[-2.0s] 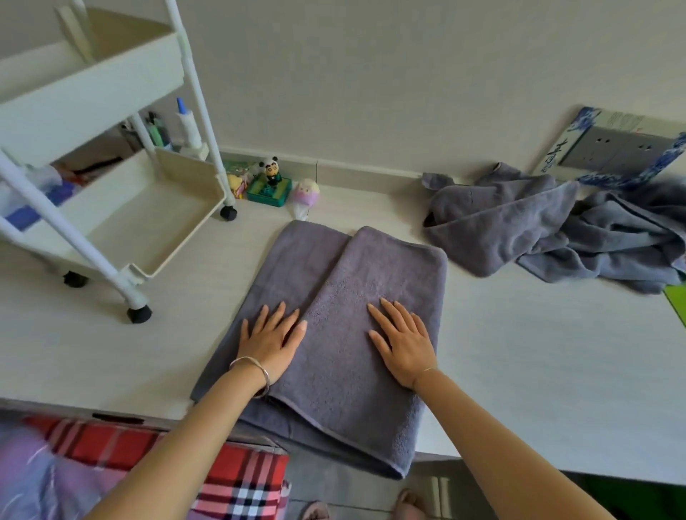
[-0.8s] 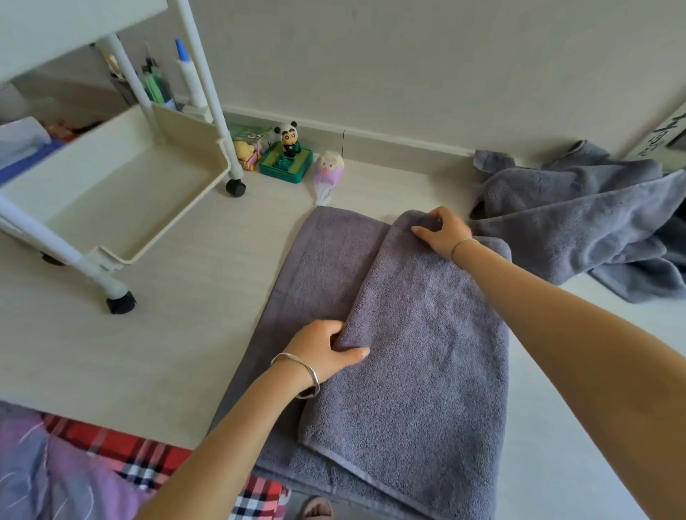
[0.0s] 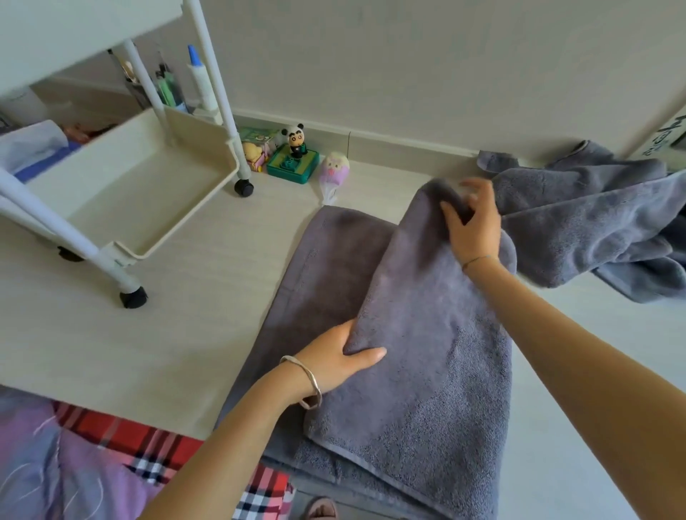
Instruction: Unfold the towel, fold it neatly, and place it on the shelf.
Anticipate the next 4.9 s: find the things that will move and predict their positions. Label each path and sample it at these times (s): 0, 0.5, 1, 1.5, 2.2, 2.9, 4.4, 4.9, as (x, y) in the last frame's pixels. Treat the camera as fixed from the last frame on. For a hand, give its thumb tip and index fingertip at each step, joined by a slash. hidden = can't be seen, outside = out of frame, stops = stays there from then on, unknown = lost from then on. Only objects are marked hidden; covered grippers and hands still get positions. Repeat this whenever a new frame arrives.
gray-purple towel: (397, 348) (358, 350) (356, 344) (358, 337) (357, 343) (358, 331) (388, 356) (386, 358)
left hand: (388, 349)/(389, 327) (282, 361)/(281, 357) (265, 343)/(260, 338) (311, 367)/(314, 328) (345, 487)/(353, 389) (329, 433)/(362, 393) (303, 335)/(274, 321) (375, 356)/(348, 300)
right hand: (447, 205)/(460, 189) (336, 225)/(340, 212) (341, 228)/(345, 212) (397, 361)/(405, 320) (355, 498)/(374, 405) (414, 450)/(409, 437) (481, 360)/(503, 352) (425, 368)/(440, 321)

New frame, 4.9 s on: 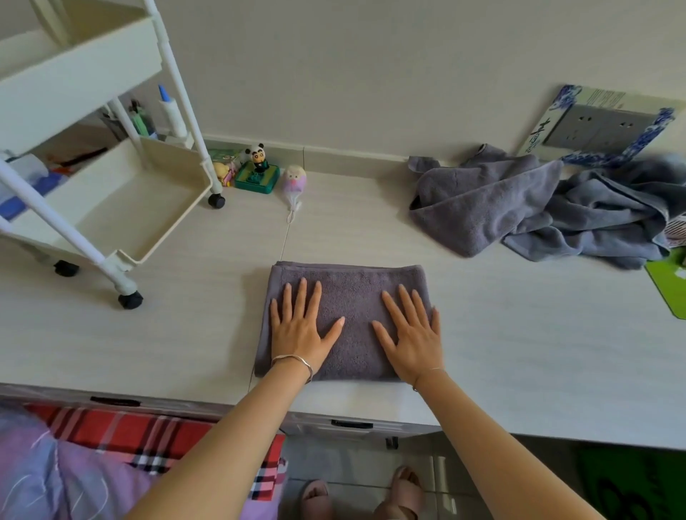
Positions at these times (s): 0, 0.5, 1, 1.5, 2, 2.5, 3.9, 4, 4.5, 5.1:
gray-purple towel: (348, 322) (348, 322) (352, 319) (263, 158) outside outside outside outside outside outside
left hand: (341, 319)/(317, 283) (281, 307)/(239, 297) (288, 309)/(282, 312) (133, 159)/(175, 163) outside outside (2, 43)/outside outside (111, 8)/(98, 24) (420, 125)/(391, 136)
right hand: (378, 323)/(388, 290) (431, 322)/(444, 309) (408, 309)/(407, 314) (356, 129)/(344, 139) outside outside (54, 12)/(81, 58) (57, 13)/(75, 53) outside/(196, 3) (498, 142)/(488, 146)

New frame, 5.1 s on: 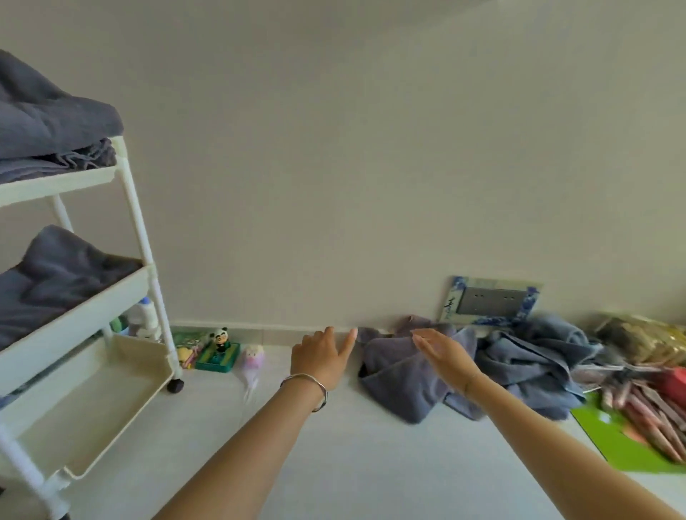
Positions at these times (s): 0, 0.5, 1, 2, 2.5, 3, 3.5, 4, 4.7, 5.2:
gray-purple towel with white tag: (409, 370) (409, 370) (433, 363) (493, 329) (577, 307) (419, 452) (391, 469) (393, 481) (401, 489) (450, 483)
left hand: (353, 333)/(335, 335) (436, 342)/(415, 340) (445, 363)/(431, 356) (456, 222)/(442, 241) (497, 83)/(475, 119) (402, 333)/(391, 349) (363, 363)/(355, 366) (463, 423)/(460, 423) (453, 455)/(436, 435) (517, 435)/(498, 408)
right hand: (415, 339)/(411, 337) (474, 356)/(472, 351) (452, 364)/(445, 340) (538, 221)/(526, 218) (683, 81)/(632, 92) (452, 326)/(452, 329) (440, 379)/(442, 374) (490, 425)/(482, 440) (469, 475)/(467, 488) (601, 429)/(579, 424)

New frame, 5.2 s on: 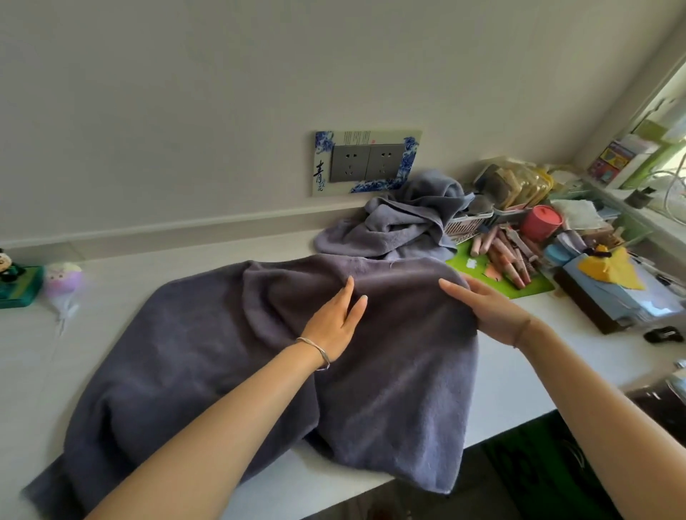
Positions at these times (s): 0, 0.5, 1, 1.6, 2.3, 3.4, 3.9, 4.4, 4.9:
gray-purple towel with white tag: (279, 370) (330, 353) (347, 351) (370, 341) (386, 349) (374, 361) (352, 363) (365, 368) (363, 370)
left hand: (364, 299)/(352, 275) (421, 297)/(405, 281) (438, 307)/(423, 294) (441, 304)/(427, 287) (456, 314)/(436, 290) (220, 367)/(191, 342) (158, 381)/(111, 385) (223, 379)/(228, 384) (176, 390)/(165, 420)
right hand: (438, 276)/(424, 273) (471, 301)/(468, 307) (474, 297)/(462, 325) (510, 249)/(507, 251) (544, 317)/(555, 328) (300, 365)/(295, 339) (279, 380)/(281, 361) (237, 336)/(223, 359) (218, 364)/(237, 358)

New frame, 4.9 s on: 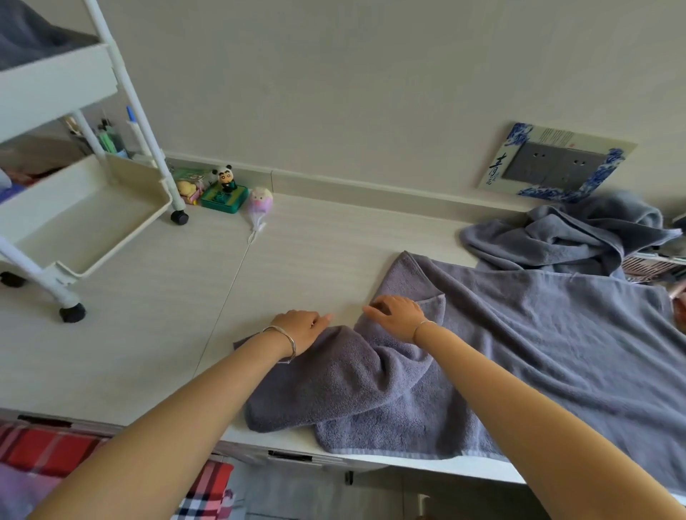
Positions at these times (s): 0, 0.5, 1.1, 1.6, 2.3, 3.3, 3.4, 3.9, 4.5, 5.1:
gray-purple towel with white tag: (482, 370) (446, 365) (352, 324) (378, 349) (378, 349) (378, 349) (378, 349) (378, 349) (378, 349) (399, 364)
left hand: (328, 314)/(312, 335) (308, 293)/(307, 318) (154, 241)/(152, 211) (233, 293)/(230, 274) (161, 338)/(171, 290) (274, 303)/(266, 278) (293, 303)/(283, 279) (439, 366)/(431, 349) (581, 368)/(551, 331) (579, 367)/(565, 337)
right hand: (363, 307)/(373, 310) (376, 258)/(367, 262) (279, 170)/(274, 166) (268, 286)/(271, 269) (249, 310)/(256, 286) (367, 311)/(374, 290) (385, 314)/(391, 293) (504, 375)/(502, 349) (635, 368)/(640, 350) outside/(685, 337)

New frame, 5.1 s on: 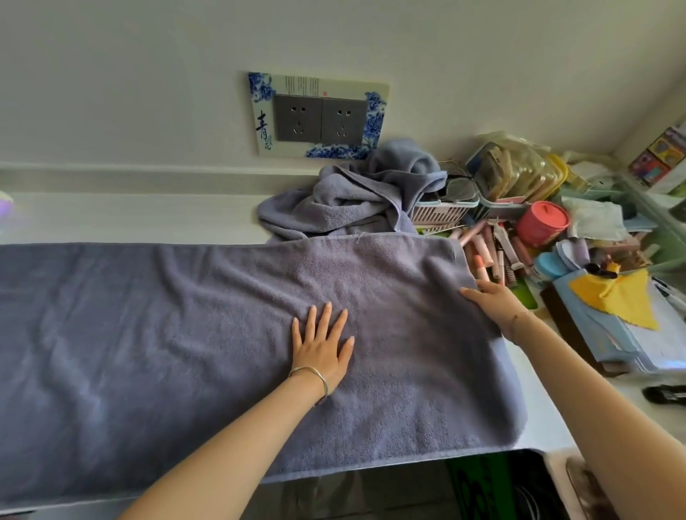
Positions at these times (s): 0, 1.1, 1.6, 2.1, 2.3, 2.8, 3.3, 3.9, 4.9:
gray-purple towel with white tag: (236, 359) (161, 348) (155, 360) (175, 359) (176, 356) (177, 367) (174, 359) (171, 334) (143, 347)
left hand: (349, 335)/(343, 305) (140, 348)/(166, 354) (175, 355)/(176, 362) (197, 365)/(200, 374) (179, 395)/(189, 381) (190, 381)/(183, 391) (159, 340)/(182, 342) outside outside
right hand: (458, 288)/(459, 282) (185, 352)/(174, 383) (236, 305)/(238, 286) (240, 274)/(254, 248) (240, 283)/(261, 248) (232, 272)/(254, 256) (207, 204)/(216, 211) outside outside

